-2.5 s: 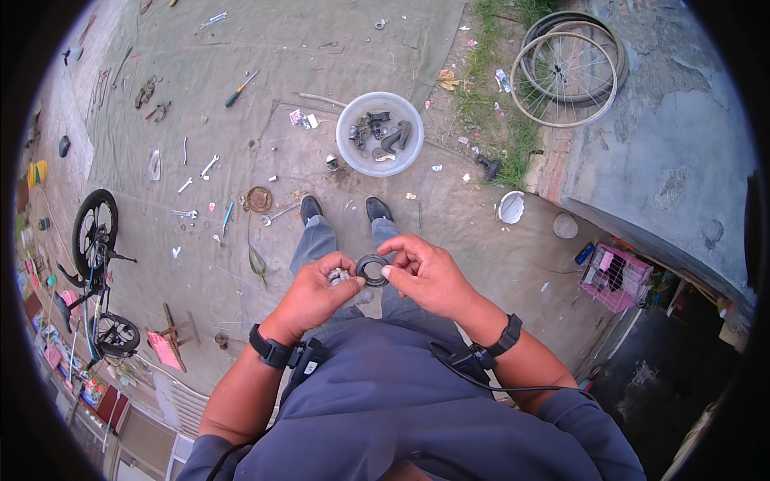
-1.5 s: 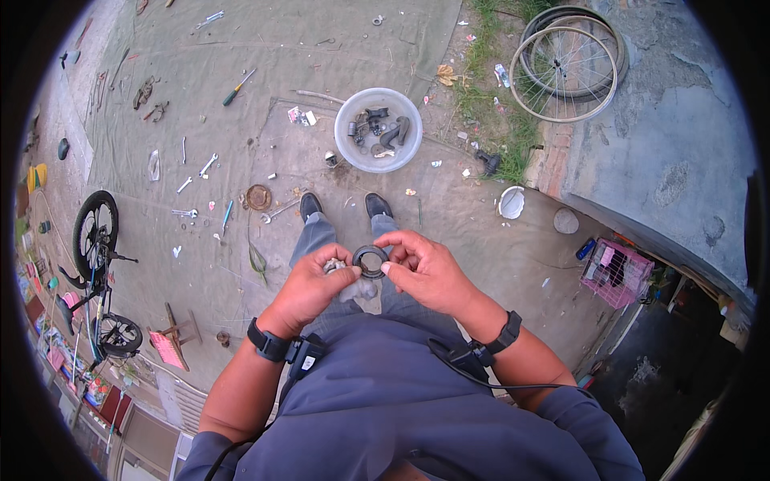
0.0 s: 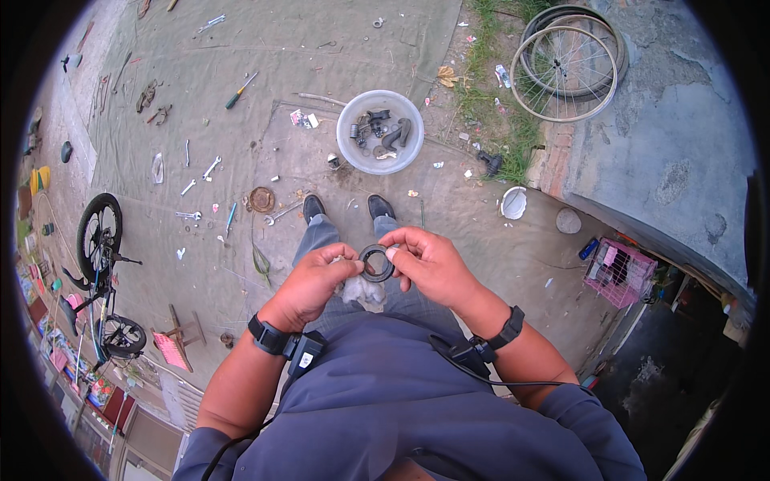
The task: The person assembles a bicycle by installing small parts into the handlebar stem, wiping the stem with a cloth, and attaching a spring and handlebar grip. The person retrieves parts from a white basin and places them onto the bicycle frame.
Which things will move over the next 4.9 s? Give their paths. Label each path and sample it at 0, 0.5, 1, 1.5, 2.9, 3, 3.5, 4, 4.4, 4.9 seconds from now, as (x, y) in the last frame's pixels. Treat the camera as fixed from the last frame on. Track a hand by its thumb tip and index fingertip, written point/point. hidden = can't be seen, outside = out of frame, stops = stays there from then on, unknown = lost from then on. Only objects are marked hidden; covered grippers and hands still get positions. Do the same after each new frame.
black headset ring: (375, 262) (380, 260) (379, 249) (271, 296) (103, 364) (100, 365) (96, 374) (98, 366) stops
crumpled white cloth: (360, 290) (350, 276) (313, 251) (280, 328) (109, 369) (106, 370) (100, 377) (103, 372) stops
left hand: (358, 264)/(361, 263) (350, 255)/(353, 253) (328, 251)/(325, 240) (269, 314)/(275, 308) (106, 370)/(109, 368) (104, 371)/(105, 369) (98, 378)/(101, 377) (100, 371)/(102, 369) stops
right hand: (388, 252)/(380, 246) (387, 253)/(386, 246) (387, 244)/(385, 234) (277, 292)/(271, 276) (98, 361)/(99, 357) (96, 362)/(97, 359) (93, 371)/(93, 368) (95, 364)/(96, 362) stops

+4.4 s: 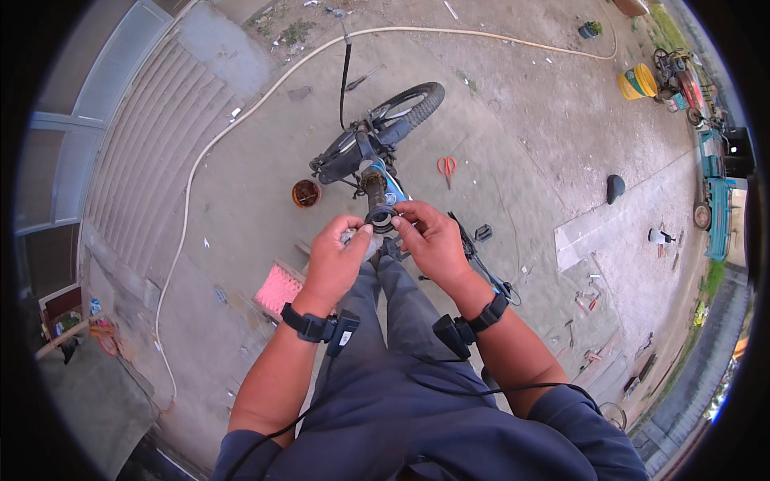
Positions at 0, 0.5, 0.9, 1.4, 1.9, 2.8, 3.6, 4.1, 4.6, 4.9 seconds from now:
black headset ring: (381, 219) (382, 217) (379, 215) (379, 216) (378, 216) (379, 213) (376, 192) (375, 185) stops
crumpled white cloth: (360, 242) (362, 243) (362, 242) (365, 245) (368, 246) (368, 245) (361, 218) hidden hidden hidden
left hand: (367, 229)/(363, 229) (369, 232)/(363, 232) (367, 231)/(361, 231) (370, 235)/(364, 234) (372, 236)/(367, 236) (367, 231)/(365, 231) (362, 212)/(359, 214) (363, 206)/(359, 205) stops
right hand: (396, 223)/(396, 209) (396, 223)/(395, 211) (394, 223)/(394, 210) (396, 222)/(396, 208) (395, 225)/(395, 212) (395, 219)/(391, 213) (390, 200)/(389, 194) (387, 196)/(390, 194) (387, 196)/(389, 186) (388, 194)/(390, 185)

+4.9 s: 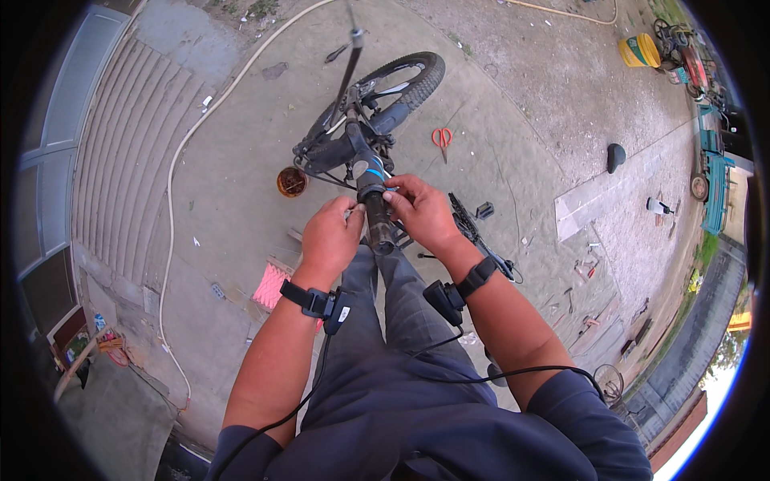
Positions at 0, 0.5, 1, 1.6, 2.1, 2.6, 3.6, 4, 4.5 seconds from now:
crumpled white cloth: hidden hidden hidden (347, 217) (346, 215) (283, 205) (282, 112) (289, 237) (378, 274)
black and blue bicycle: (389, 183) (399, 198) (401, 200) (401, 205) (399, 202) (432, 222) (433, 228) stops
left hand: (359, 209)/(353, 209) (359, 207)/(352, 210) (359, 209)/(353, 214) (361, 215)/(351, 184) (355, 220)/(355, 181) (299, 206)/(291, 193) (295, 82)/(293, 92) (291, 212)/(301, 213) (321, 230)/(329, 248)
right hand: (386, 197)/(387, 185) (389, 204)/(398, 184) (383, 207)/(399, 190) (378, 215)/(401, 194) (374, 215)/(399, 196) (370, 213)/(398, 197) (361, 217)/(399, 200) (364, 255)/(402, 235) (378, 271)/(384, 254)

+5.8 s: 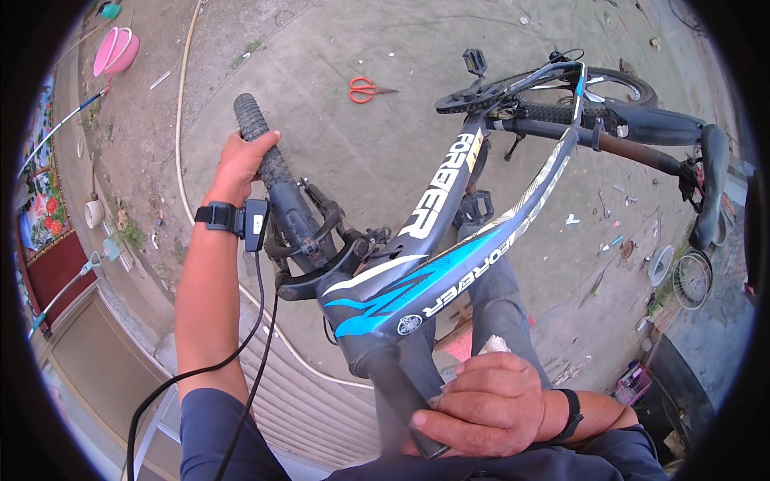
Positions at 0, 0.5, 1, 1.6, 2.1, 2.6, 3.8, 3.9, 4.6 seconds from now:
crumpled white cloth: (493, 348) (494, 343) (498, 336) (490, 327) (492, 326) (492, 332) stops
black and blue bicycle: (475, 216) (466, 222) (467, 229) (470, 227) (468, 229) (458, 268) (485, 248) (485, 248) (470, 250)
left hand: (276, 131)/(269, 137) (224, 186)/(227, 190) (234, 269)/(237, 267) (263, 296)/(266, 293) (263, 300)/(270, 294) (329, 371)/(317, 343) (372, 361)/(359, 323) (372, 361)/(359, 323) (351, 367)/(339, 334)
right hand: (420, 433)/(415, 416) (437, 417)/(423, 421) (454, 429)/(419, 427) (467, 420)/(424, 422) (461, 432)/(427, 422) (459, 442)/(426, 422) (455, 438)/(415, 432) (454, 438)/(414, 432) (461, 443)/(419, 431)

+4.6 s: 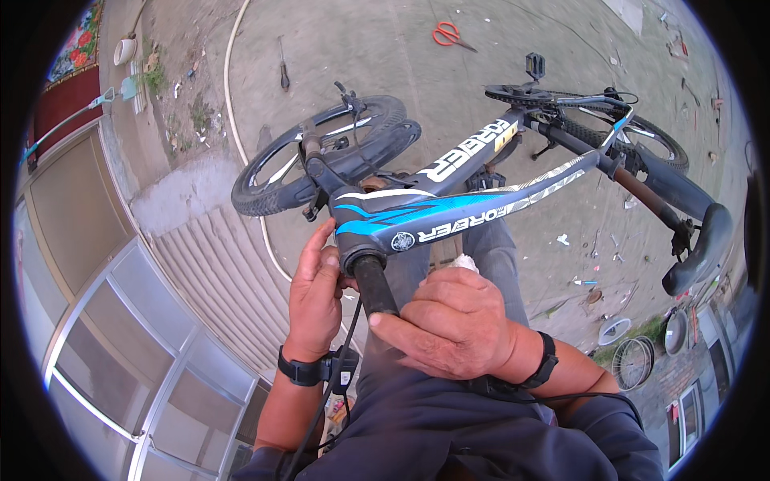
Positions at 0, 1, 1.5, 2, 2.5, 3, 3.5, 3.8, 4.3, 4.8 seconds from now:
crumpled white cloth: (463, 265) (465, 269) (467, 265) (464, 259) (476, 251) (464, 298) (511, 251) (517, 248) (559, 279) (575, 327)
black and blue bicycle: (481, 186) (484, 186) (486, 182) (486, 180) (488, 178) (487, 175) (485, 170) (500, 147) stops
left hand: (332, 253)/(331, 222) (345, 261)/(341, 227) (345, 259)/(339, 226) (361, 263)/(331, 229) (369, 261)/(333, 233) (371, 258)/(336, 233) (371, 261)/(346, 238) (358, 269)/(335, 249) (360, 279)/(344, 255) (400, 313)/(381, 290)
right hand: (401, 349)/(378, 318) (413, 338)/(383, 324) (415, 352)/(385, 321) (410, 340)/(378, 319) (421, 338)/(389, 305) (442, 318)/(427, 275) (527, 190)/(475, 214) (555, 183)/(487, 194) (571, 252)/(536, 232) (606, 287)/(556, 309)

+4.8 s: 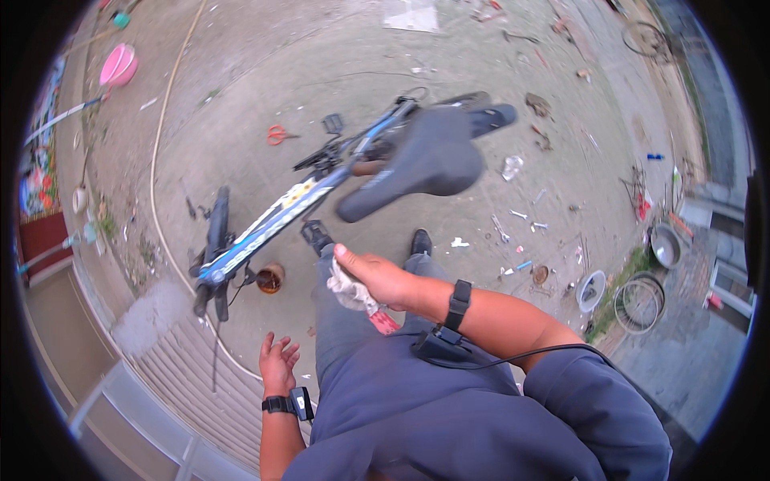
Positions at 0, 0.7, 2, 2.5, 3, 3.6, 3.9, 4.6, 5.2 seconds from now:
crumpled white cloth: (350, 289) (513, 281) (573, 374) (586, 370) (581, 379) (580, 394) (586, 383) (610, 349) (600, 333)
left hand: (279, 342)/(270, 332) (510, 300)/(527, 278) (587, 360)/(571, 373) (602, 368)/(582, 379) (602, 348)/(588, 346) (600, 343)/(590, 337) (602, 336)/(592, 331) (604, 322)/(595, 320) (600, 323)/(591, 323)
right hand: (339, 245)/(329, 282) (530, 267)/(495, 253) (574, 372)/(583, 371) (588, 369)/(589, 367) (584, 376)/(583, 373) (587, 389)/(579, 391) (592, 378)/(585, 380) (615, 342)/(610, 348) (605, 329)/(600, 328)

